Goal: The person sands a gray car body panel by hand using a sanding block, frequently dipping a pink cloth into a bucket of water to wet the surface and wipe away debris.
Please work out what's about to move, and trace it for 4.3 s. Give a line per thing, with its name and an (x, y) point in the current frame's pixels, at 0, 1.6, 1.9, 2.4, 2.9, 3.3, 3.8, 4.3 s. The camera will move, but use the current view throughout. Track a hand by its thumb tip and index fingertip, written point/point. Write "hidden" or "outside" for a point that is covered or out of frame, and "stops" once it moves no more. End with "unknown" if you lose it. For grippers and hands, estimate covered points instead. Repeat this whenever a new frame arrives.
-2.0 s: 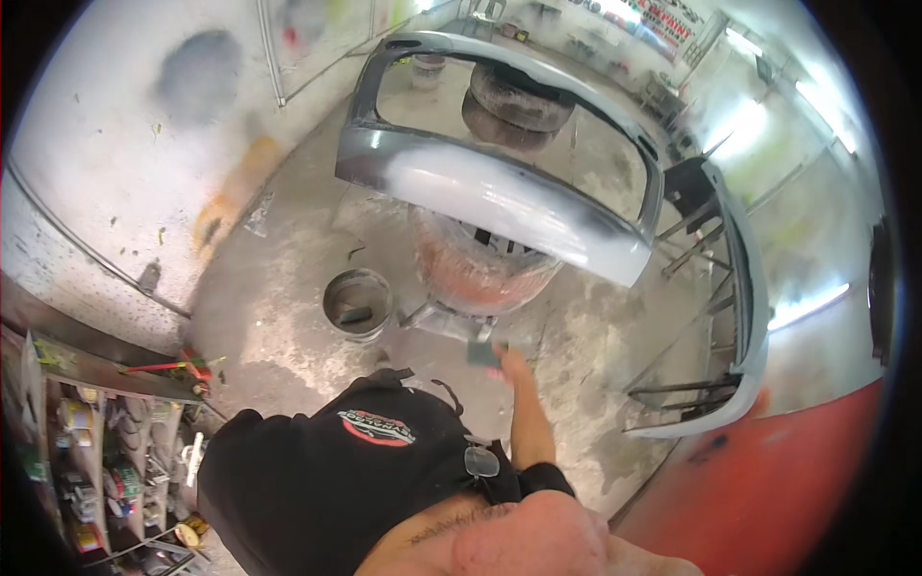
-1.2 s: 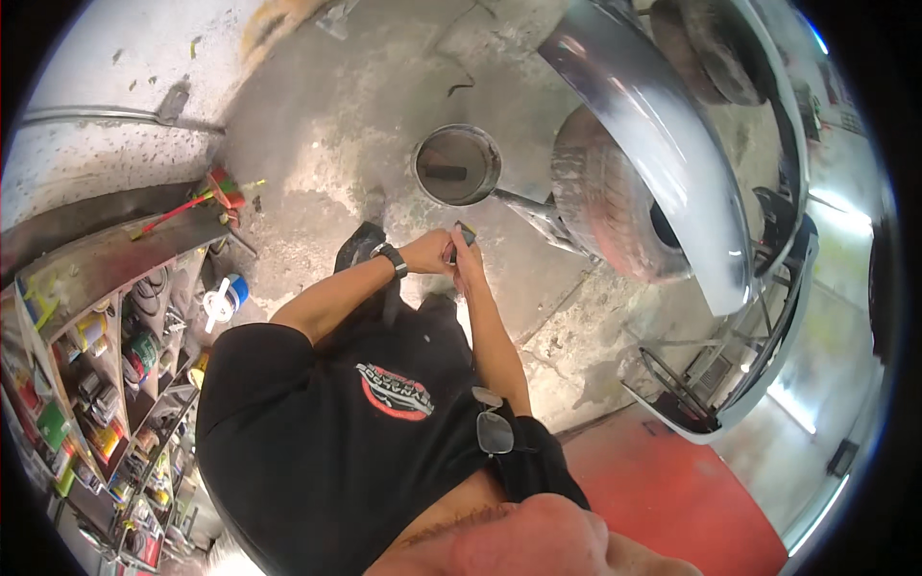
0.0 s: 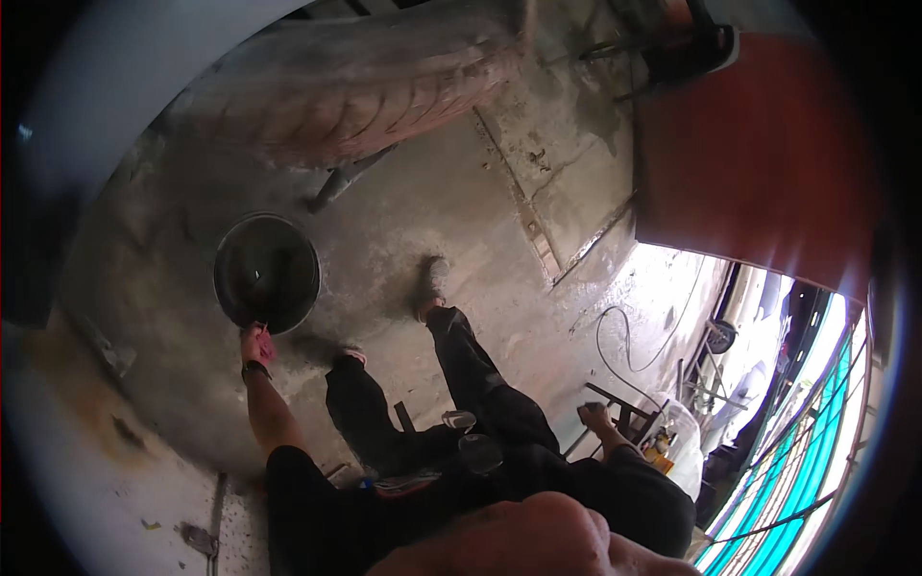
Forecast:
dark gray sanding block: hidden (544, 401) (571, 357) (608, 283) (653, 206) (629, 34) outside outside
pink cloth: (265, 347) (310, 302) (445, 244) (582, 168) (558, 68) outside outside outside
round water bucket: (267, 274) (321, 278) (471, 252) (590, 165) (550, 62) outside outside outside
left hand: (258, 328)/(258, 331) (278, 280)/(283, 299) (443, 216)/(431, 235) (583, 147)/(588, 149) (566, 64)/(561, 57) outside outside outside
right hand: (576, 407)/(583, 406) (535, 407)/(535, 407) (531, 384)/(530, 391) (609, 278)/(606, 274) (665, 204)/(650, 201) (627, 32)/(624, 30) outside outside

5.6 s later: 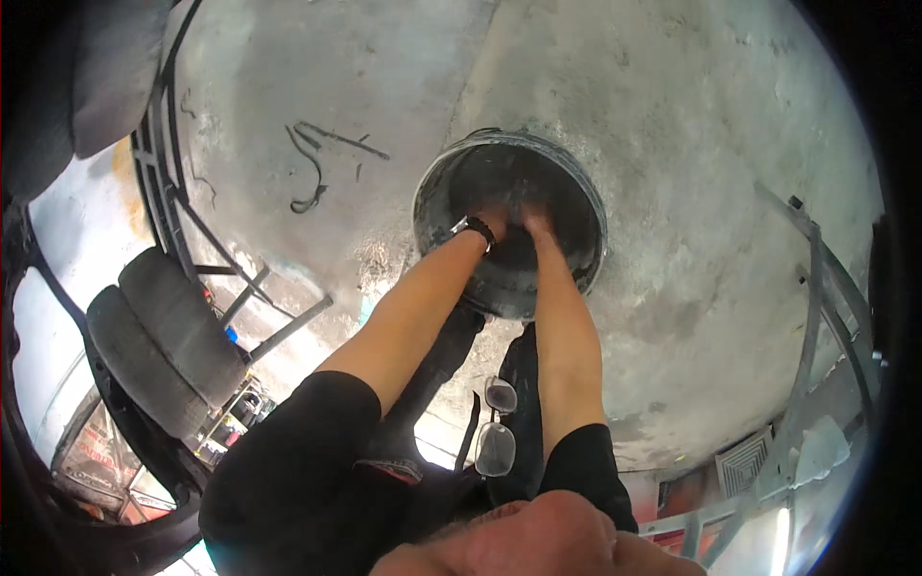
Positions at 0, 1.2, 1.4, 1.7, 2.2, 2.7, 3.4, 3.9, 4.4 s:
dark gray sanding block: hidden (109, 568) (112, 512) (207, 498) (203, 495) (203, 492) (140, 515) (113, 512) (87, 501)
pink cloth: hidden (132, 537) (179, 512) (159, 519) (155, 493) (155, 446) stops
left hand: (509, 221)/(499, 205) (142, 538)/(130, 537) (180, 511)/(172, 510) (161, 519)/(150, 517) (161, 494)/(148, 492) (154, 445)/(148, 447) (157, 448)/(156, 445) stops

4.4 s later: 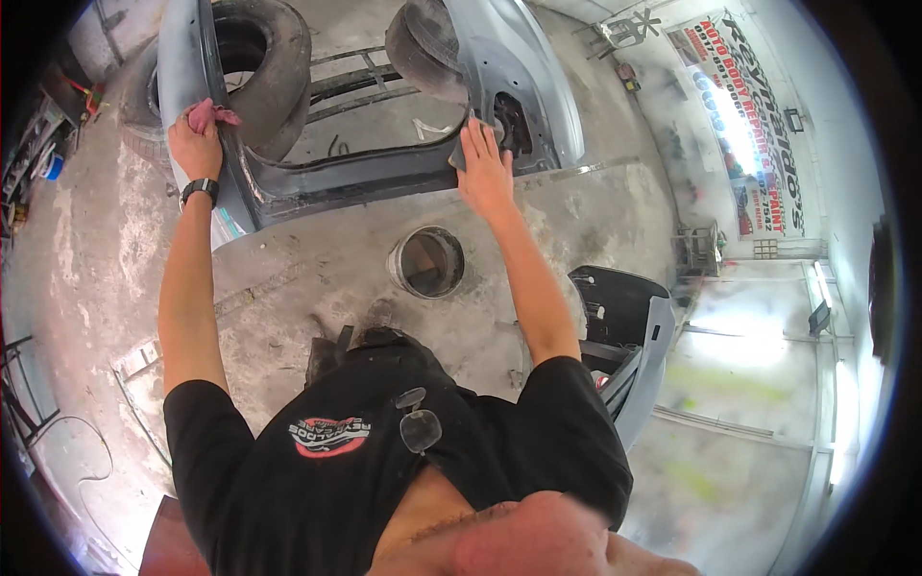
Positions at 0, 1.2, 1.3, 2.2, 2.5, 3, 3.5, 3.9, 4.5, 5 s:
dark gray sanding block: (470, 147) (474, 164) (424, 182) (347, 201) (321, 210) (307, 219) (252, 193) (436, 183) (433, 212) (456, 204)
right hand: (456, 169)/(467, 129) (456, 192)/(463, 153) (408, 211)/(413, 163) (336, 223)/(335, 184) (314, 238)/(307, 194) (292, 249)/(286, 201) (251, 217)/(253, 169) (427, 196)/(445, 156) (420, 227)/(433, 182) (431, 211)/(463, 179)

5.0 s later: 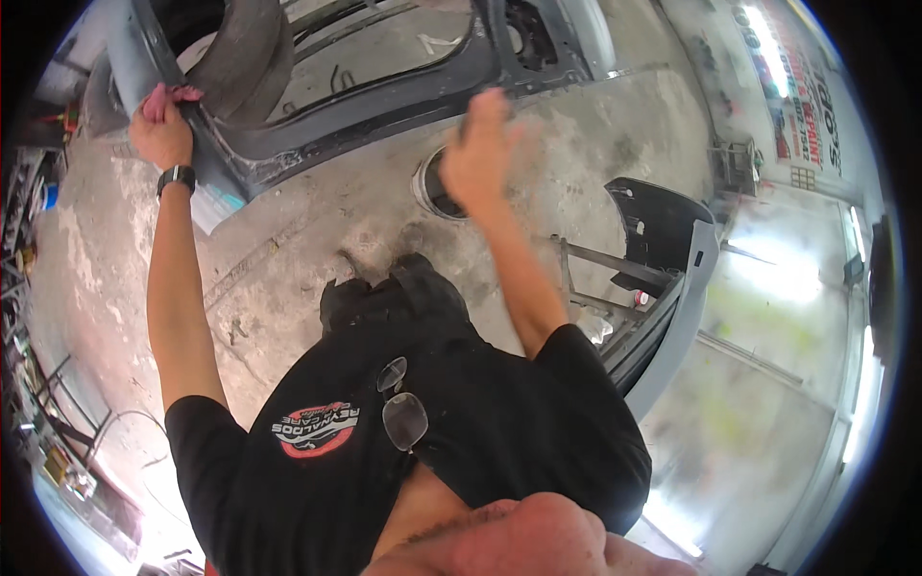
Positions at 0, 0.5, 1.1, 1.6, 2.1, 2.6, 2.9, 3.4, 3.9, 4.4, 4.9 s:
dark gray sanding block: (473, 124) (493, 93) (345, 182) (296, 197) (276, 180) (207, 84) (262, 150) (415, 115) (526, 77) (474, 58) (480, 42)
pink cloth: (164, 99) (158, 101) hidden hidden (208, 84) (169, 123) (170, 113) (205, 149) (530, 59) (372, 41) (397, 48)
left hand: (169, 86)/(156, 94) (162, 94)/(150, 103) (162, 99)/(153, 95) (170, 88)/(160, 87) (173, 84)/(161, 86) (161, 118)/(156, 116) (167, 124)/(149, 126) (221, 137)/(199, 137) (526, 64)/(522, 51) (381, 38)/(371, 29) (403, 48)/(387, 41)
right hand: (445, 136)/(477, 96) (469, 103)/(501, 69) (339, 216)/(301, 179) (310, 220)/(276, 185) (295, 198)/(256, 160) (194, 106)/(185, 63) (261, 189)/(239, 147) (398, 137)/(416, 93) (504, 77)/(535, 55) (449, 76)/(466, 41) (454, 52)/(464, 17)

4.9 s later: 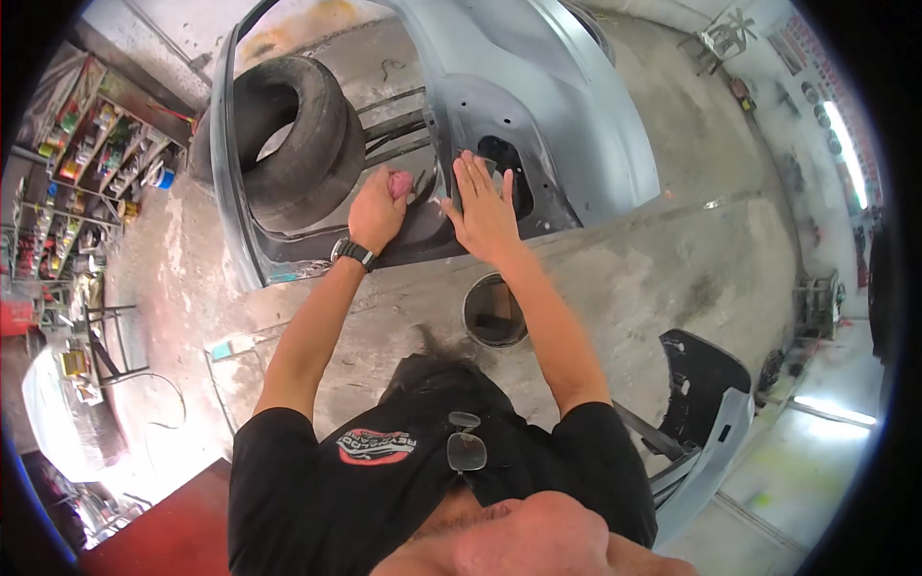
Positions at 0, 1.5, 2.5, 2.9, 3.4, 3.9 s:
dark gray sanding block: (470, 181) (467, 101) (553, 181) (503, 128) (489, 167) (490, 255)
left hand: (403, 184)/(394, 175) (414, 186)/(405, 172) (417, 182)/(407, 171) (416, 182)/(407, 170) (421, 181)/(412, 168) (412, 177)/(400, 169)
right hand: (440, 193)/(458, 155) (449, 119)/(458, 85) (531, 200)/(547, 162) (481, 151)/(487, 117) (460, 190)/(476, 154) (473, 262)/(501, 228)

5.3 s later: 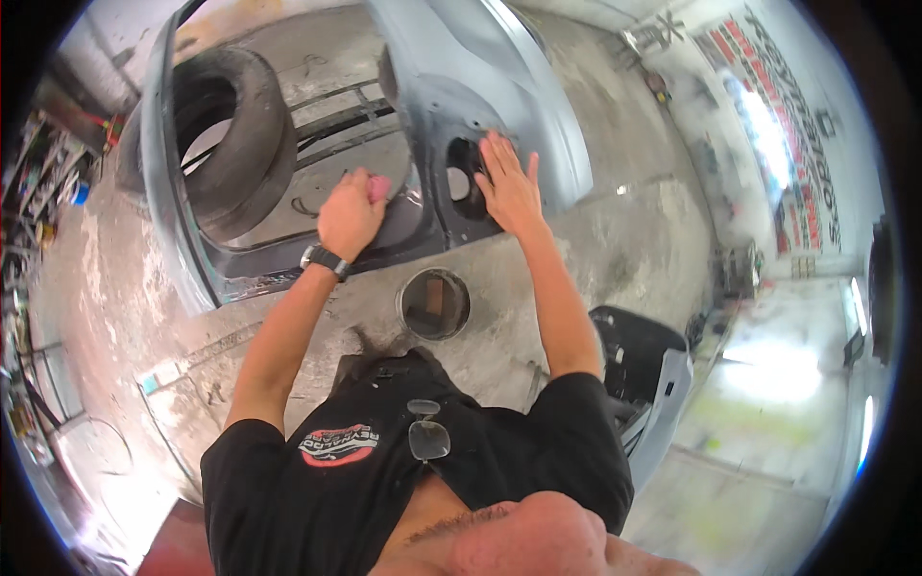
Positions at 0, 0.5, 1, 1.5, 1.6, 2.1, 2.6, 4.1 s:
dark gray sanding block: (496, 157) (431, 98) (406, 19) (414, 31) (386, 1) (431, 63) (440, 29) (427, 32)
pink cloth: (379, 187) (394, 188) (403, 192) (401, 198) (399, 205) (404, 197) (400, 192) (396, 195)
left hand: (380, 191)/(369, 181) (394, 191)/(383, 182) (401, 196)/(392, 185) (399, 201)/(388, 189) stops
right hand: (476, 174)/(483, 141) (410, 117)/(416, 84) (384, 26)/(395, 10) (396, 43)/(401, 21) (368, 11)/outside (417, 83)/(418, 56) (441, 53)/(424, 24) (435, 54)/(413, 38)

